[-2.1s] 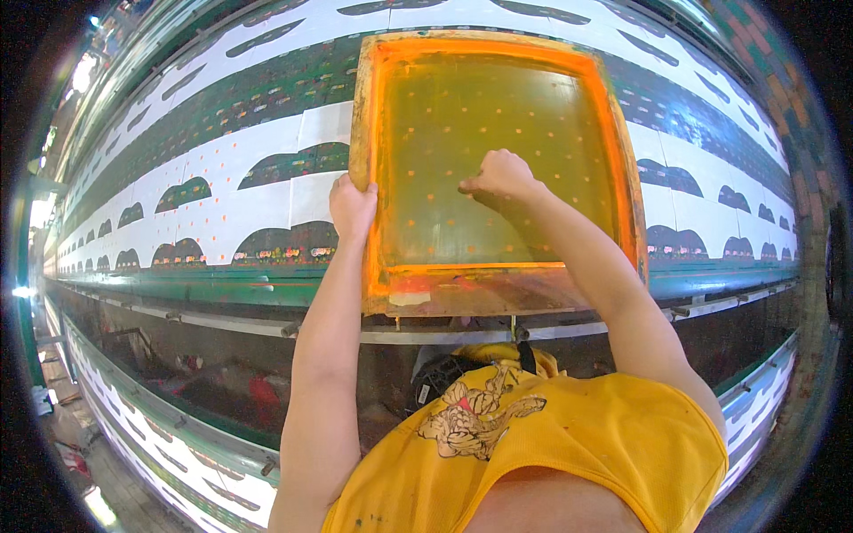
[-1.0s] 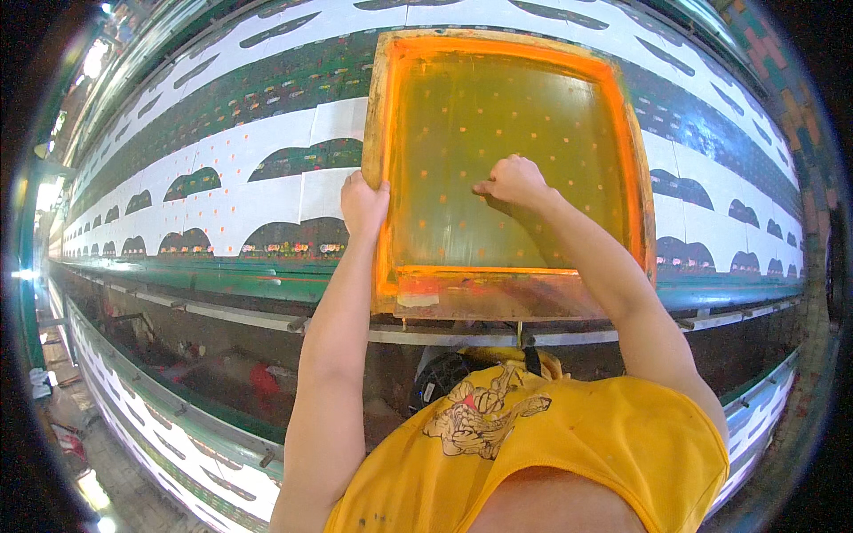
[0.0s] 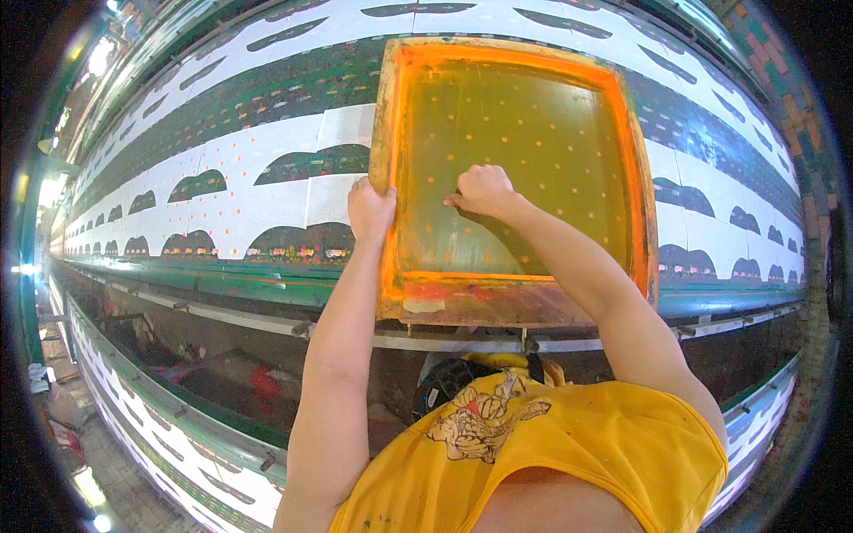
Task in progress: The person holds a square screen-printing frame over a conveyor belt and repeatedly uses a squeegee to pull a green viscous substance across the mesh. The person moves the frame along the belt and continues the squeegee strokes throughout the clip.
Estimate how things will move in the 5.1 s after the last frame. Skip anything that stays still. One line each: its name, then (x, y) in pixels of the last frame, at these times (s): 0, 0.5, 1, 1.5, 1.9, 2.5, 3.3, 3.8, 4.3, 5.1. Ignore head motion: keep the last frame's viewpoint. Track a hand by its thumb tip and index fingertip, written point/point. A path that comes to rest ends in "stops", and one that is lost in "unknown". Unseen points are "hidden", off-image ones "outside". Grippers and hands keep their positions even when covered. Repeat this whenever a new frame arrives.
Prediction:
right hand: (444, 204)/(473, 196) (453, 189)/(473, 178) (471, 211)/(469, 172) (474, 210)/(472, 175) (507, 206)/(510, 168) (505, 211)/(508, 177) (535, 210)/(544, 177) (609, 190)/(626, 170) (650, 243)/(663, 228) (544, 329)/(549, 305)

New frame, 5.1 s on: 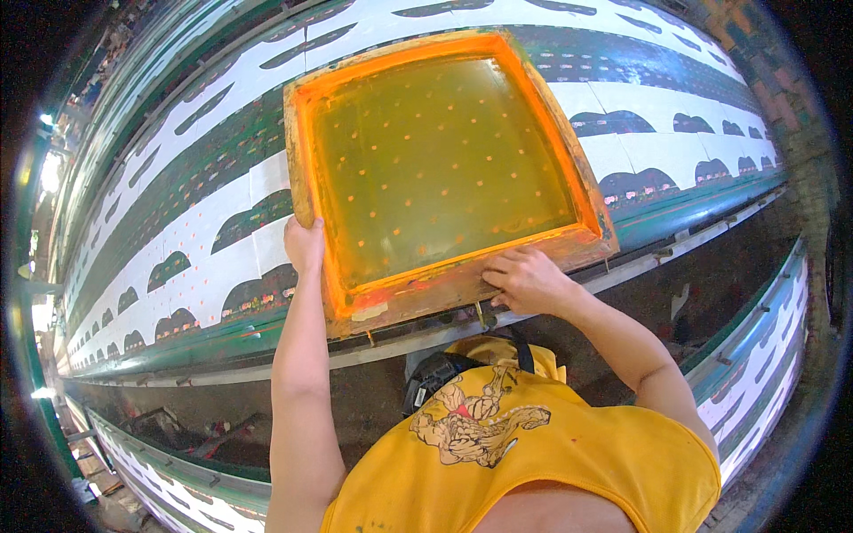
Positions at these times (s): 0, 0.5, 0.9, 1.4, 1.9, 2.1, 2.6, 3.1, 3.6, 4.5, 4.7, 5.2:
wooden screen-printing frame with green mesh and orange edges: (435, 168) (431, 171) (432, 174) (429, 170) (423, 172) (423, 168) (423, 168) (422, 173) (433, 167) (437, 159) (447, 144) (603, 115)
long wooden squeegee with orange blade: (477, 276) (467, 250) (479, 268) (483, 256) (431, 141) (416, 96) (417, 83) (427, 137) (477, 279) (466, 278) (466, 272) (590, 224)
left hand: (317, 219)/(304, 217) (318, 219)/(303, 219) (319, 218)/(304, 218) (319, 222)/(305, 219) (321, 230)/(304, 228) (322, 229)/(305, 227) (321, 231)/(305, 226) (310, 221)/(306, 225) (319, 216)/(309, 217) (313, 225)/(300, 223) (300, 209)/(289, 204) (465, 145)/(447, 143)
right hand: (498, 300)/(493, 275) (476, 263)/(489, 252) (490, 283)/(500, 272) (497, 262)/(492, 245) (436, 141)/(441, 131) (410, 98)/(422, 90) (414, 84)/(424, 76) (418, 139)/(437, 128) (470, 300)/(481, 275) (577, 191)/(592, 197) (588, 183)/(601, 189) (688, 150)/(693, 156)

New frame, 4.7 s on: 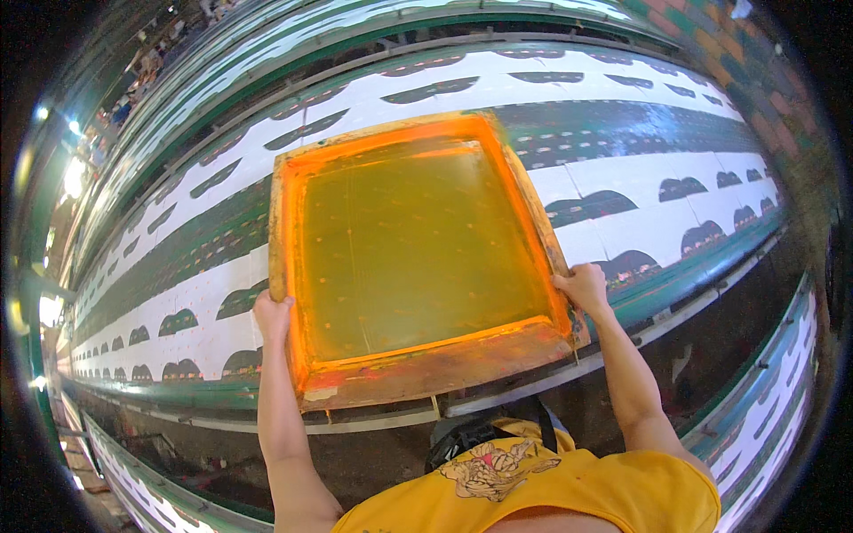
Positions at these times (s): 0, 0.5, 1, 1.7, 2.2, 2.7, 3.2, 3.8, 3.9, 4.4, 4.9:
wooden screen-printing frame with green mesh and orange edges: (413, 249) (572, 204) (656, 186) (664, 191) (668, 196) (657, 201) stops
long wooden squeegee with orange blade: (440, 360) (594, 306) (682, 271) (691, 267) (692, 268) (705, 260) (704, 255) (685, 218) (675, 199) (646, 150) (640, 131)
left hand: (289, 299)/(280, 293) (429, 250)/(414, 248) (581, 221)/(573, 216) (610, 219)/(601, 215) (608, 225)/(599, 220) (610, 224)/(600, 224) (615, 219)/(600, 221) (618, 214)/(604, 222) stops
right hand: (555, 278)/(572, 281) (670, 224)/(677, 228) (716, 211)/(720, 215) (720, 216)/(724, 220) (719, 218)/(723, 222) (720, 271)/(714, 262) (713, 260)/(711, 254) (693, 223)/(688, 213) (684, 206)/(679, 196) (653, 157)/(652, 152) (646, 135)/(643, 129)

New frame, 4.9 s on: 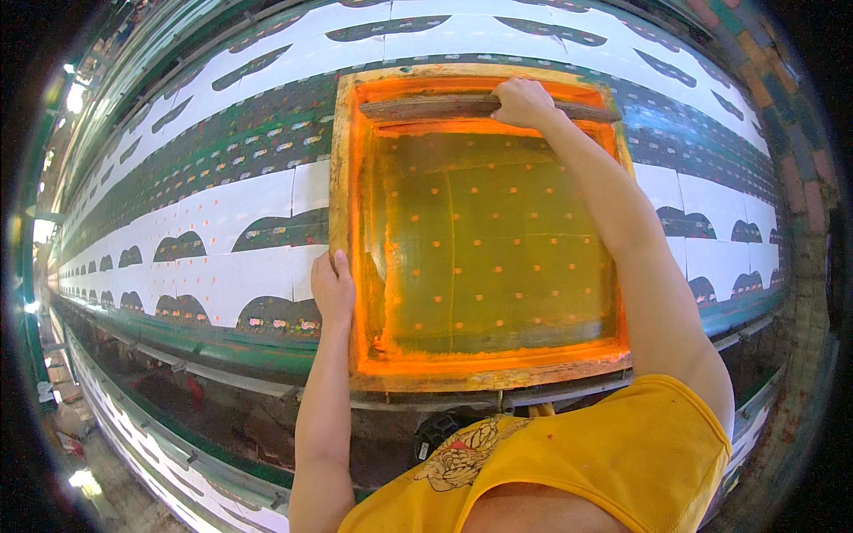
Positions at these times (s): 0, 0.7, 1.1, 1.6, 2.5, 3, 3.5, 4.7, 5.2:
wooden screen-printing frame with green mesh and orange edges: (486, 224) (487, 231) (492, 224) (502, 226) (618, 218) (701, 229) (722, 223) (729, 234) (731, 233)
long wooden squeegee with orange blade: (492, 107) (506, 324) (508, 358) (507, 354) (616, 346) (691, 334) (716, 314) (725, 312) (727, 309)
left hand: (338, 252)/(337, 256) (330, 241)/(336, 243) (357, 246)/(339, 245) (349, 247)/(334, 245) (436, 226)/(413, 222) (603, 228)/(586, 226) (665, 233)/(657, 229) (684, 242)/(678, 237) (690, 240)/(682, 237)
right hand: (498, 114)/(504, 103) (518, 346)/(518, 331) (514, 383)/(527, 361) (625, 282)/(635, 289) (700, 272)/(705, 278) (751, 275)/(754, 282) (756, 263)/(758, 268) stops

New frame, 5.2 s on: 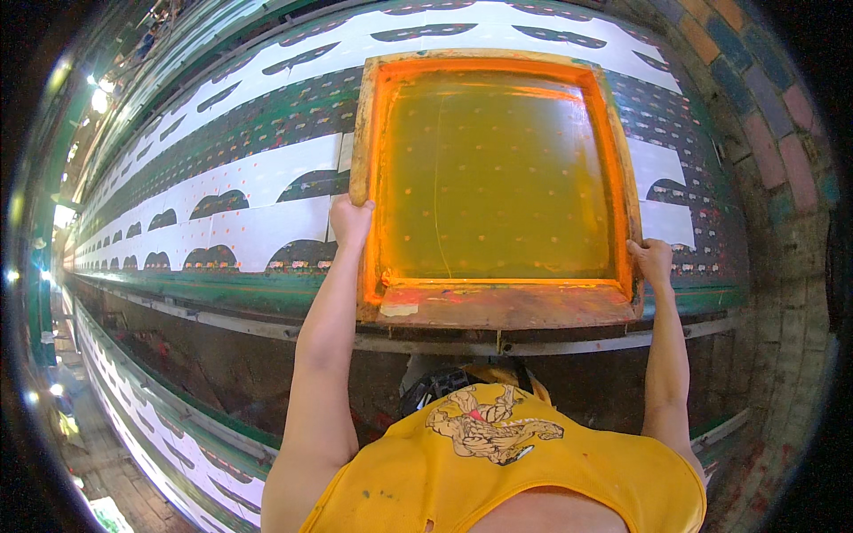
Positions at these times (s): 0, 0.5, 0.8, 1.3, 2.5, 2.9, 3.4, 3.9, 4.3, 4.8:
wooden screen-printing frame with green mesh and orange edges: (493, 183) (489, 190) (493, 192) (491, 196) (491, 189) (487, 194) (494, 194) (500, 190) (521, 177) (689, 215)
long wooden squeegee with orange blade: (507, 302) (500, 303) (502, 291) (497, 295) (497, 95) (508, 149) (503, 304) (510, 300) (520, 294) (669, 320)
left hand: (372, 201)/(363, 199) (373, 206)/(363, 203) (378, 193)/(368, 197) (357, 187)/(366, 197) (347, 196)/(357, 203) (349, 197)/(355, 209) (366, 194)/(362, 198) (375, 205)/(364, 198) (368, 186)/(358, 178) (556, 200)/(541, 186)
right hand: (629, 242)/(641, 252) (559, 305)/(565, 270) (516, 314)/(516, 295) (496, 317)/(504, 304) (486, 100)/(499, 91) (491, 156)/(510, 151) (480, 318)/(501, 304) (628, 241)/(640, 251) (641, 238)/(654, 248) (749, 275)/(753, 283)

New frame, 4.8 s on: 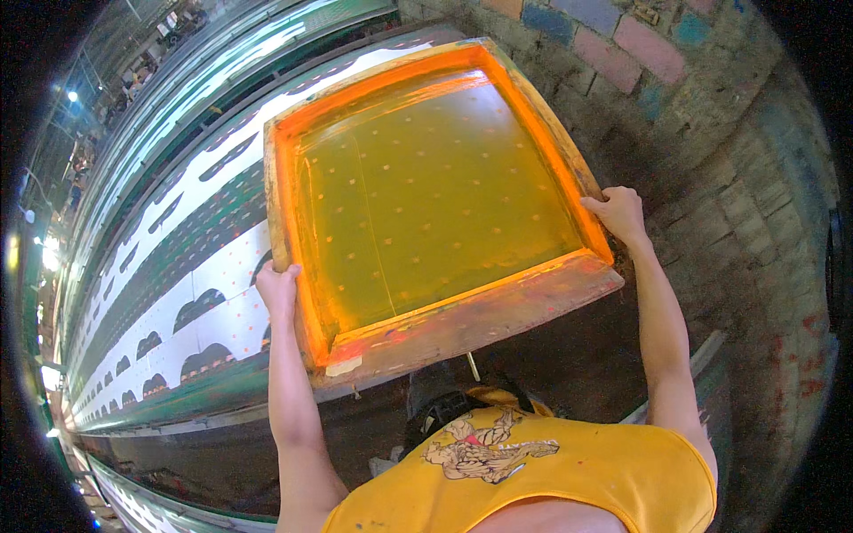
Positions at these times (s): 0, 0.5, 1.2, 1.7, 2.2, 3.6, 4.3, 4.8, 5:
wooden screen-printing frame with green mesh and orange edges: (426, 200) (530, 153) (573, 123) (566, 112) (488, 78) (389, 41) (437, 67) (419, 86) (411, 90)
long wooden squeegee with orange blade: (475, 316) (566, 251) (629, 193) (628, 159) (561, 106) (435, 32) (429, 63) (398, 73) (391, 75)
left hand: (294, 267)/(284, 261) (390, 202)/(374, 202) (496, 191)/(476, 195) (539, 200)/(523, 209) (478, 154)/(466, 161) (454, 80)/(452, 86) (532, 80)/(539, 84) (492, 78)/(498, 80) (482, 79)/(489, 81)
right hand: (582, 203)/(604, 207) (638, 169)/(653, 175) (636, 117)/(646, 119) (601, 84)/(605, 83) (528, 47)/(535, 45) (376, 17)/(374, 17) (355, 66)/(341, 71) (328, 100)/(317, 104) (322, 106)/(310, 108)

